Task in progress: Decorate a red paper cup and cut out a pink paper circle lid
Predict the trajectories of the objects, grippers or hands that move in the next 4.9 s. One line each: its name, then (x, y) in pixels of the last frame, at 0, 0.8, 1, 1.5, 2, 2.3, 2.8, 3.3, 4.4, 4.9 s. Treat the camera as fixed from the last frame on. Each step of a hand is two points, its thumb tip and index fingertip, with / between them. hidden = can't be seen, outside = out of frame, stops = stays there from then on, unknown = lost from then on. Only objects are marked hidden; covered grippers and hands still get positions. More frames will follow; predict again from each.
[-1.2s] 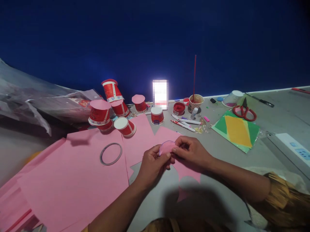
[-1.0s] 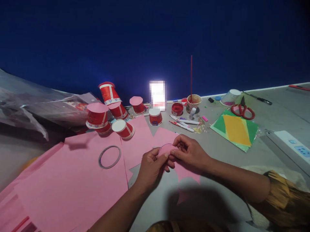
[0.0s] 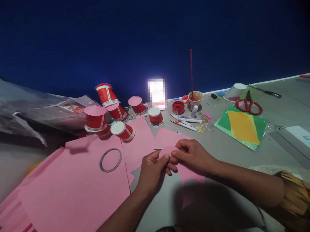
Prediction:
pink paper circle: (168, 153) (168, 155) (168, 156) (170, 157) (174, 161) (173, 161) (173, 160) (173, 161) (168, 154) (163, 152)
black-handled scissors: (158, 150) (158, 150) (158, 150) (158, 150) (158, 150) (158, 150) (158, 150) (158, 150) hidden (176, 156)
left hand: (173, 153)/(174, 159) (175, 158)/(173, 160) (175, 158)/(172, 162) (175, 161)/(172, 166) (176, 167)/(175, 168) (172, 168)/(174, 170) (171, 169)/(170, 171) (172, 169)/(171, 171) (171, 165)/(170, 155) (161, 154)/(157, 159)
right hand: (171, 154)/(179, 157) (172, 155)/(180, 160) (172, 156)/(179, 160) (176, 163)/(170, 155) (178, 166)/(170, 156) (178, 167)/(168, 154) (179, 166)/(169, 156) (178, 168)/(167, 156) (180, 153)/(174, 155) (179, 149)/(179, 148)

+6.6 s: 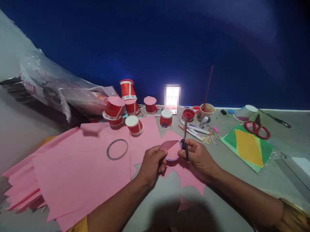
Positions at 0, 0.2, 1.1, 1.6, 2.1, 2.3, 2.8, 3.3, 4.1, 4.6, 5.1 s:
pink paper circle: (171, 150) (170, 150) (159, 141) (157, 140) (156, 138) (156, 139) (158, 140) stops
black-handled scissors: (185, 142) (184, 143) (181, 148) (182, 148) (180, 153) (178, 158) (175, 160) stops
left hand: (168, 151)/(163, 157) (168, 150)/(159, 157) (157, 143)/(151, 151) (157, 140)/(149, 148) (153, 140)/(146, 148) (152, 140)/(148, 149) (153, 141)/(147, 151) (153, 142)/(147, 151) (156, 140)/(148, 150) (157, 141)/(149, 150) (158, 142)/(155, 147)
right hand: (176, 155)/(181, 148) (176, 156)/(180, 148) (175, 157)/(178, 157) (176, 158)/(180, 155) (178, 167)/(179, 165) (177, 172)/(180, 173) (170, 175)/(180, 173) (170, 175)/(180, 174) (171, 175)/(182, 175) stops

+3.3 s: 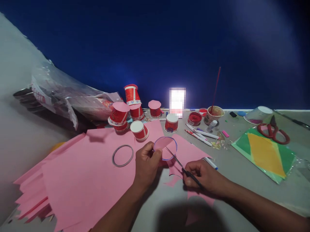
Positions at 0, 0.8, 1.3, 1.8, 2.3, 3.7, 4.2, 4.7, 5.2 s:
left hand: (160, 149)/(154, 159) (163, 148)/(155, 158) (165, 149)/(156, 158) (165, 149)/(162, 154) (166, 149)/(165, 153) (165, 151)/(163, 157) (165, 152)/(161, 158) (165, 153)/(158, 159) (165, 153)/(159, 158)

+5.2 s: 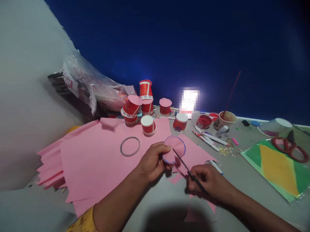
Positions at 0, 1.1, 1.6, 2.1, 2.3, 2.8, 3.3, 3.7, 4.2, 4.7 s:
pink paper circle: (174, 150) (172, 141) (179, 148) (179, 149) (181, 152) (189, 165) (191, 167) (189, 172) stops
black-handled scissors: (189, 171) (189, 158) (189, 159) (191, 167) (193, 159) stops
left hand: (173, 149)/(166, 152) (175, 145)/(170, 146) (186, 155)/(178, 150) (187, 155)/(179, 150) (192, 159)/(182, 152) (187, 156)/(181, 157) (188, 161)/(184, 162) (188, 164)/(185, 163) (184, 162)/(182, 165) (184, 163)/(182, 166)
right hand: (186, 187)/(195, 188) (196, 166)/(196, 163) (196, 165)/(196, 164) (193, 167)/(190, 167) (188, 163)/(190, 163) (195, 163)/(198, 164) (195, 161)/(194, 164) (191, 164)/(190, 167) (195, 159)/(194, 165) (192, 164)/(191, 167)

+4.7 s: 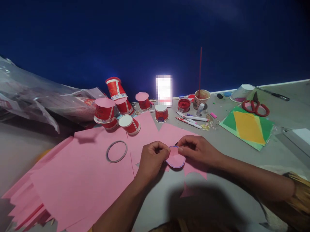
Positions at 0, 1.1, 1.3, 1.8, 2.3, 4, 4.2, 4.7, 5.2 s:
pink paper circle: (175, 158) (180, 161) (180, 161) (177, 159) (177, 157) (155, 134) (162, 132) (173, 143) (173, 142)
black-handled scissors: (177, 144) (177, 144) (177, 144) (177, 144) (177, 144) (173, 150) (174, 150) (181, 179) (181, 179)
left hand: (170, 151)/(169, 154) (176, 153)/(173, 158) (175, 154)/(172, 159) (173, 152)/(170, 157) (170, 151)/(169, 157) (155, 139)/(150, 137) (161, 135)/(158, 133) (168, 146)/(171, 145) (168, 146)/(171, 147)
right hand: (177, 150)/(178, 152) (176, 153)/(184, 157) (176, 154)/(184, 157) (177, 141)/(183, 153) (178, 145)/(178, 151) (184, 152)/(183, 150) (184, 151)/(185, 151) (194, 131)/(196, 135) (199, 111)/(201, 108)

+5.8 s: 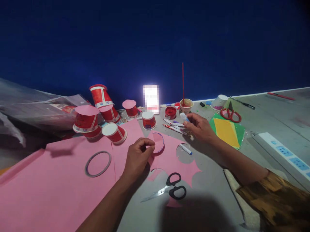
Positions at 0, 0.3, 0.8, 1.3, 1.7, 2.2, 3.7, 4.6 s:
pink paper circle: (156, 143) (158, 146) (157, 144) (164, 153) (160, 162) (148, 137) (167, 149) (167, 148)
white glue stick: (185, 119) (181, 129) (188, 118) (184, 132) (184, 131) (171, 138) (172, 134) (169, 134)
pink paper scrap with circular cutouts: (170, 161) (170, 161) (170, 161) (170, 161) (170, 161) (168, 159) (170, 173) (170, 173)
left hand: (154, 146)/(156, 145) (156, 150)/(160, 151) (150, 149)/(155, 145) (157, 158)/(163, 157) (153, 168)/(158, 166) (146, 143)/(144, 140) (163, 149)/(166, 151) (164, 149)/(165, 150)
right hand: (183, 121)/(184, 121) (178, 130)/(177, 128) (183, 120)/(185, 118) (180, 135)/(177, 130) (183, 134)/(178, 127) (170, 142)/(164, 137) (168, 136)/(168, 134) (167, 137)/(167, 136)

